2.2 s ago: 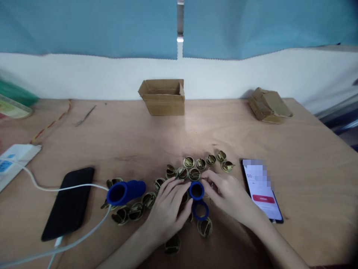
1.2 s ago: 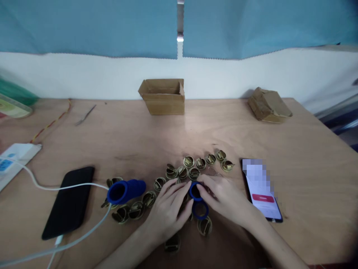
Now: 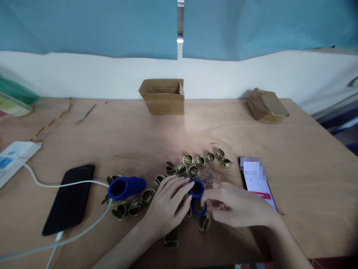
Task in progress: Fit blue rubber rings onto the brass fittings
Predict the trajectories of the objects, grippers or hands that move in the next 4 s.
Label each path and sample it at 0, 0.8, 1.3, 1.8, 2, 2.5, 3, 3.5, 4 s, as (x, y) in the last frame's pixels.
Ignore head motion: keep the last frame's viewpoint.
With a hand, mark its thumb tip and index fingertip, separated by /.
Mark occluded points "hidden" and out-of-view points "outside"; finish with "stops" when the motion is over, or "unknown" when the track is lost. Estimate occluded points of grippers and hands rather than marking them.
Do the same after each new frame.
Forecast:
blue rubber ring: (199, 205) (209, 198) (220, 195) (232, 261) outside outside outside outside outside
brass fitting: (203, 222) (203, 222) (205, 225) (197, 236) outside outside outside outside outside
left hand: (187, 194)/(194, 185) (189, 204)/(195, 191) (210, 230)/(202, 216) (199, 244)/(200, 230) outside/(201, 268) outside outside outside outside
right hand: (215, 209)/(208, 215) (209, 202)/(215, 210) (221, 194)/(230, 205) (239, 257)/(229, 259) outside outside outside outside outside

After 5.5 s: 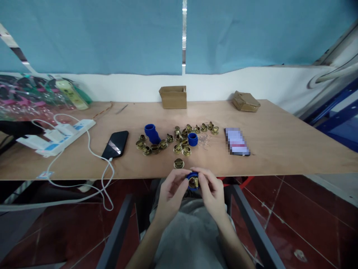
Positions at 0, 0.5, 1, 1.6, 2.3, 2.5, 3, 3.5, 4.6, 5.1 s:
blue rubber ring: (193, 179) (194, 178) (195, 179) (194, 185) (191, 180) (191, 179) (191, 179) (193, 177) (192, 172) (193, 174)
brass fitting: (194, 182) (194, 181) (195, 182) (193, 186) (190, 183) (190, 182) (191, 182) (193, 181) (192, 175) (193, 177)
left hand: (189, 179)/(191, 175) (189, 177)/(191, 173) (191, 177)/(193, 174) (191, 177)/(192, 183) (184, 174)/(187, 181) (184, 173)/(187, 180) (187, 174)/(189, 179) (188, 174)/(191, 175) stops
right hand: (200, 174)/(190, 171) (200, 173)/(189, 169) (202, 175)/(192, 172) (199, 176)/(188, 175) (197, 178)/(185, 169) (197, 180)/(186, 166) (196, 182)/(187, 168) (199, 180)/(189, 168) (199, 174)/(192, 168) (201, 173)/(194, 171)

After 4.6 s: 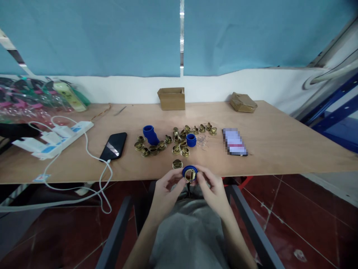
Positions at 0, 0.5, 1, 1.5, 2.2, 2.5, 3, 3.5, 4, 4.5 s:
brass fitting: (190, 176) (191, 178) (190, 182) (191, 181) (190, 186) (190, 187) (185, 181) (192, 181) (189, 184) (186, 174)
left hand: (187, 178)/(188, 173) (189, 181)/(189, 175) (185, 177)/(190, 175) (184, 177)/(189, 175) (186, 178)/(187, 178) (187, 178)/(189, 177) (179, 172)/(183, 172) (184, 173)/(189, 173) (184, 175)/(187, 175) (191, 181)/(188, 167)
right hand: (197, 174)/(190, 168) (199, 174)/(192, 172) (196, 176)/(190, 173) (196, 177)/(193, 173) (194, 178)/(191, 177) (193, 178)/(190, 177) (192, 177)/(190, 174) (199, 173)/(193, 174) (197, 176)/(189, 174) (192, 179)/(192, 170)

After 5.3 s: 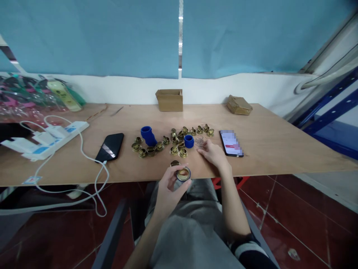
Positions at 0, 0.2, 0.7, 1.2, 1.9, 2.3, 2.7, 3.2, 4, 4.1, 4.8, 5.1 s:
blue rubber ring: (183, 174) (183, 175) (182, 174) (181, 177) (183, 182) (184, 185) (187, 182) (188, 187) stops
brass fitting: (183, 173) (183, 174) (182, 174) hidden hidden (184, 184) (188, 181) (191, 186) (190, 186) (190, 186) (190, 188) (188, 189)
small thin metal pin: hidden hidden (200, 153) (204, 158) (191, 181) (198, 188) (195, 184) (195, 184) hidden hidden hidden hidden
left hand: (189, 181)/(184, 170) (190, 181)/(185, 170) (189, 180)/(185, 171) (187, 177)/(188, 172) (191, 181)/(191, 193) (190, 192)/(193, 176) (189, 189)/(187, 167) (193, 192)/(193, 178) (192, 191)/(194, 179) (191, 191)/(194, 180) (190, 190)/(196, 180) (190, 189)/(197, 181)
right hand: (199, 150)/(203, 147) (202, 152)/(203, 150) (202, 153)/(203, 155) (205, 157)/(207, 162) (194, 182)/(192, 189) (202, 182)/(199, 187) (196, 183)/(199, 187) (200, 183)/(201, 189) (196, 188)/(199, 190) (194, 193)/(198, 191) (190, 193)/(200, 193) (190, 192)/(201, 193)

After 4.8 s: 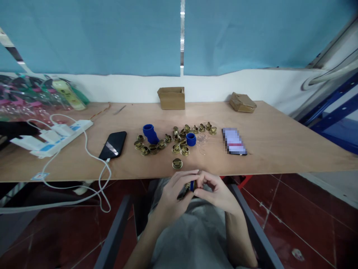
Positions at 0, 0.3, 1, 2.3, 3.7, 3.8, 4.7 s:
brass fitting: (192, 186) (191, 187) (191, 187) (193, 183) (191, 179) (192, 179) (189, 181)
left hand: (192, 188)/(198, 178) (193, 187)/(199, 179) (193, 188)/(201, 180) (193, 187)/(198, 176) (189, 187)/(190, 185) (190, 188)/(191, 185) (190, 183)/(189, 176)
right hand: (192, 191)/(202, 191) (193, 190)/(203, 191) (200, 187)/(205, 190) (189, 189)/(198, 189) (195, 191)/(187, 191) (196, 191)/(187, 191) (197, 185)/(196, 182)

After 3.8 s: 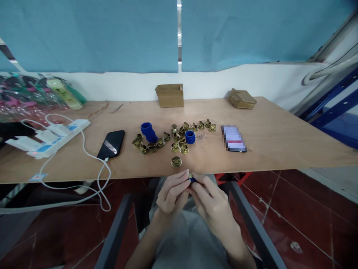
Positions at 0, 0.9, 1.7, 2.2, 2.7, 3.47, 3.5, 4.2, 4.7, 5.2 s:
blue rubber ring: (192, 180) (187, 180) (192, 181) (183, 170) (153, 161) stops
brass fitting: (190, 177) (188, 179) (188, 182) (180, 171) (153, 160) stops
brass fitting: (176, 161) (176, 161) (176, 161) (176, 161) (176, 161) (175, 162) (176, 162) (184, 173) (186, 170) (184, 166)
blue rubber ring: (190, 134) (190, 134) (190, 134) (190, 134) (190, 134) (189, 134) (189, 133) (183, 172) (186, 169) (184, 165)
left hand: (188, 186)/(190, 183) (189, 181)/(188, 174) (198, 188)/(190, 172) (184, 176)/(178, 163) (157, 163)/(154, 156) (180, 161)/(177, 157) (180, 162)/(177, 157) (188, 177)/(184, 166) (183, 173)/(184, 165) (181, 167)/(180, 161)
right hand: (195, 189)/(186, 189) (195, 182)/(195, 180) (192, 176)/(194, 178) (194, 171)/(190, 173) (196, 167)/(192, 169) (190, 137)/(188, 132) (190, 136)/(189, 132) (188, 180)/(186, 177) (191, 177)/(188, 159) (188, 173)/(185, 156)

